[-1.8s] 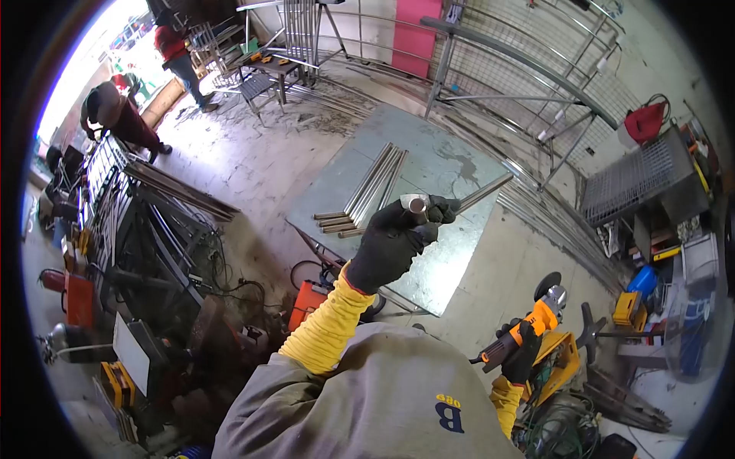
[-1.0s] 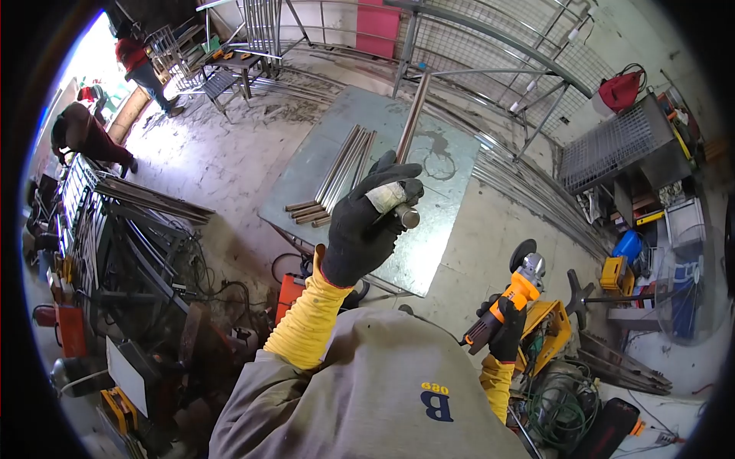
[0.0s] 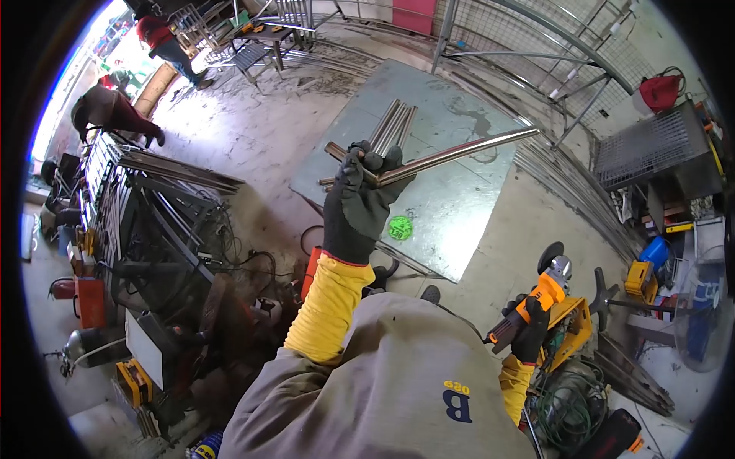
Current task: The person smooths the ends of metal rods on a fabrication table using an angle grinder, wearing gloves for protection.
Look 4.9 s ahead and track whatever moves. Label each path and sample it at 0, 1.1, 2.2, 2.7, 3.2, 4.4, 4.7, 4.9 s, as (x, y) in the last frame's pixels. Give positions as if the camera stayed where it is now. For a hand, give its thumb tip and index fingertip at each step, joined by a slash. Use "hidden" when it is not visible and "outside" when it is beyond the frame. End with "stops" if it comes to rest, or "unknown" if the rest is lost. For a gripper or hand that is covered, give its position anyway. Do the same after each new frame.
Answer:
bent steel tube: (431, 162) (339, 148) (351, 145) (362, 135) (337, 158) (414, 216) (432, 226) (434, 242)
yellow angle grinder: (537, 299) (520, 301) (519, 300) (530, 307) (535, 308) (540, 303) (543, 302) (537, 306)
left hand: (343, 161)/(363, 148) (282, 151)/(305, 160) (305, 149)/(317, 167) (341, 157)/(329, 136) (351, 133)/(358, 136) (399, 207)/(415, 190) (419, 230)/(418, 219) (425, 258)/(416, 256)
right hand: (533, 300)/(533, 291) (514, 301)/(513, 295) (518, 298)/(517, 289) (530, 305)/(526, 300) (530, 308)/(527, 304) (537, 304)/(531, 297) (539, 302)/(534, 298) (531, 307)/(527, 302)

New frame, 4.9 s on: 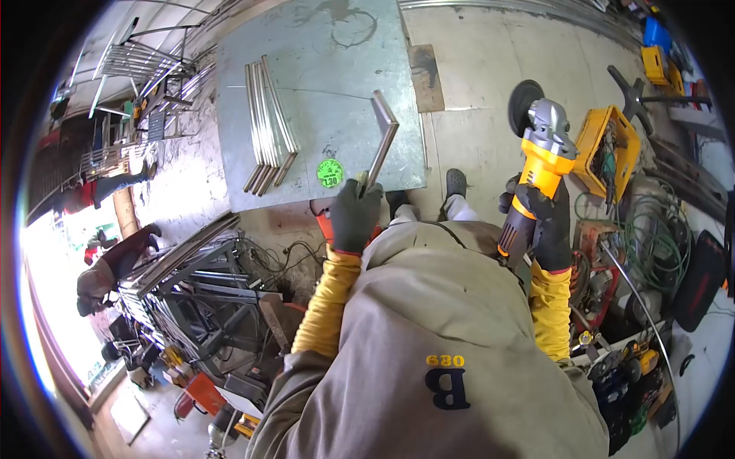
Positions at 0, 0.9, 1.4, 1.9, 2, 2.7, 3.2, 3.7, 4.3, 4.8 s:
bent steel tube: (378, 163) (413, 180) (414, 185) stops
yellow angle grinder: (537, 178) (491, 190) (476, 203) (475, 199) (475, 197) (473, 198) (473, 197) (476, 199) (474, 192) (475, 190)
left hand: (378, 187)/(371, 189) (406, 204)/(412, 205) (408, 213)/(410, 212) stops
right hand: (526, 188)/(523, 175) (488, 213)/(488, 192) (475, 236)/(475, 199) (476, 232)/(473, 194) (476, 231)/(473, 192) (474, 231)/(470, 195) (473, 232)/(471, 193) (477, 232)/(473, 197) (476, 226)/(472, 187) (477, 222)/(473, 191)

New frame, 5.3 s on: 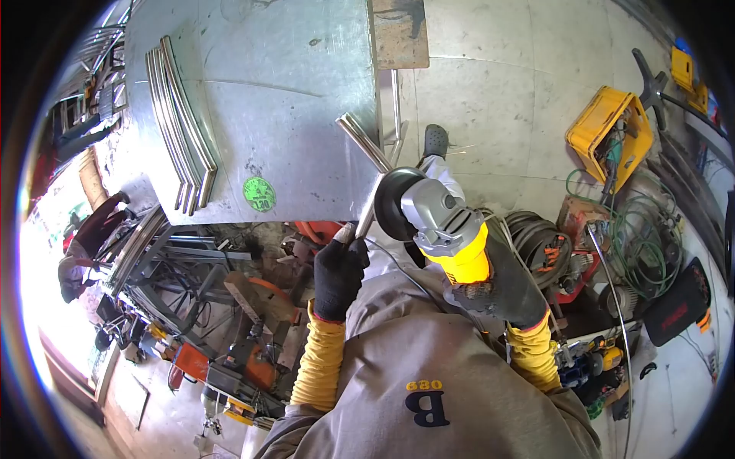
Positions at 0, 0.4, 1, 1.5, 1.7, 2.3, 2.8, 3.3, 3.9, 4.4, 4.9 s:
right hand: (451, 293)/(454, 237) (460, 283)/(461, 245) (452, 289)/(451, 239) (449, 289)/(453, 242) (451, 296)/(456, 245) (448, 295)/(450, 239) (464, 277)/(456, 241) (457, 280)/(449, 241) (457, 283)/(451, 235) (463, 270)/(453, 237) (462, 270)/(453, 239)

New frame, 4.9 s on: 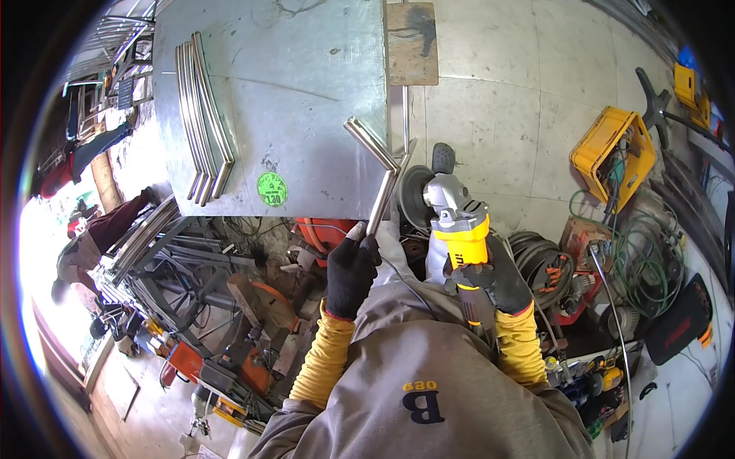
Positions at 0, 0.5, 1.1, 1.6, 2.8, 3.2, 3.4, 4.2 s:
bent steel tube: (381, 201) (383, 202) (382, 204) (381, 204) (379, 203) (379, 202) (377, 202) (368, 192)
yellow angle grinder: (462, 238) (460, 253) (451, 256) (451, 254) (457, 245) (463, 241) (479, 237) (433, 263)
left hand: (370, 239)/(376, 230) (373, 240)/(368, 228) (374, 241)/(364, 225) (372, 239)/(363, 222) (370, 240)/(363, 224) (369, 240)/(364, 228) (366, 242)/(364, 231) (384, 254)/(385, 236)
right hand: (461, 269)/(453, 241) (452, 299)/(458, 253) (444, 301)/(452, 249) (446, 296)/(453, 253) (449, 290)/(454, 247) (456, 285)/(459, 247) (470, 278)/(470, 243) (432, 314)/(434, 255)

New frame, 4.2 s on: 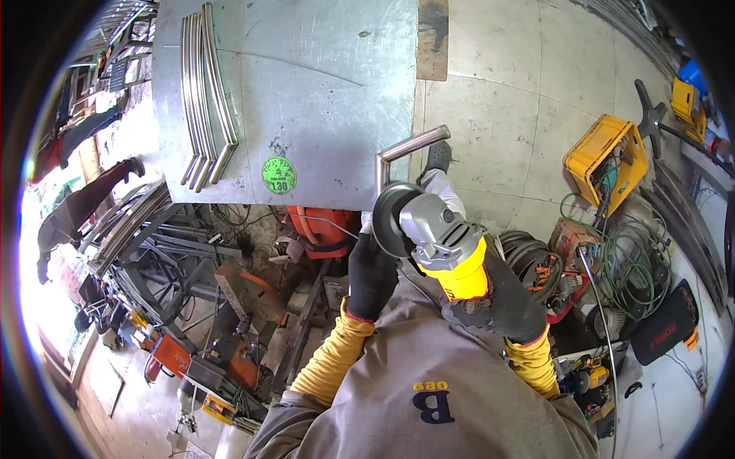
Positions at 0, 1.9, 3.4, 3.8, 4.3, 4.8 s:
bent steel tube: (381, 184) (402, 189) (390, 197) stops
yellow angle grinder: (451, 259) (504, 247) (464, 246) (467, 247) stops
left hand: (395, 248)/(397, 230) (391, 236)/(383, 223) (379, 238)/(373, 219) stops
right hand: (449, 310)/(452, 251) (541, 257)/(493, 267) (453, 297)/(466, 239) (458, 300)/(465, 243) (464, 304)/(471, 257) (459, 304)/(468, 247)

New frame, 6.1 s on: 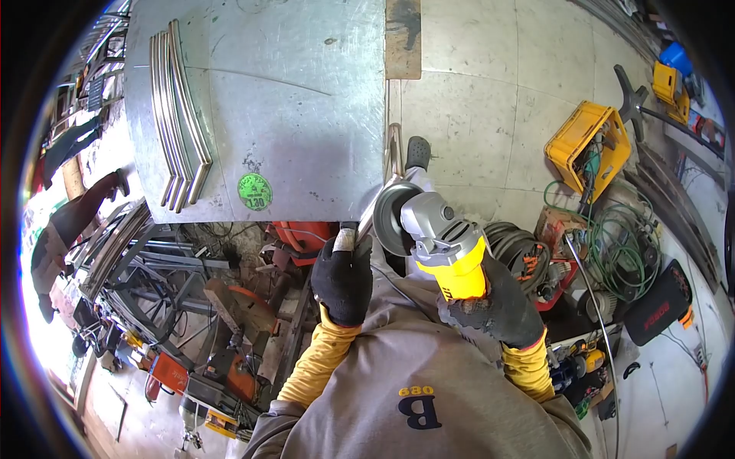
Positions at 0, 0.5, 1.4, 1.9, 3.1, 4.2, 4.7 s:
left hand: (358, 246)/(353, 227) (359, 245)/(351, 227) (366, 249)/(357, 229) (368, 247)/(356, 228) (370, 250)/(363, 228) (370, 251)/(371, 239) (365, 249)/(367, 226)
right hand: (442, 314)/(448, 259) (446, 303)/(450, 259) (439, 308)/(443, 247) (439, 308)/(448, 244) (438, 305)/(439, 250) (440, 298)/(436, 254) (445, 297)/(438, 252)

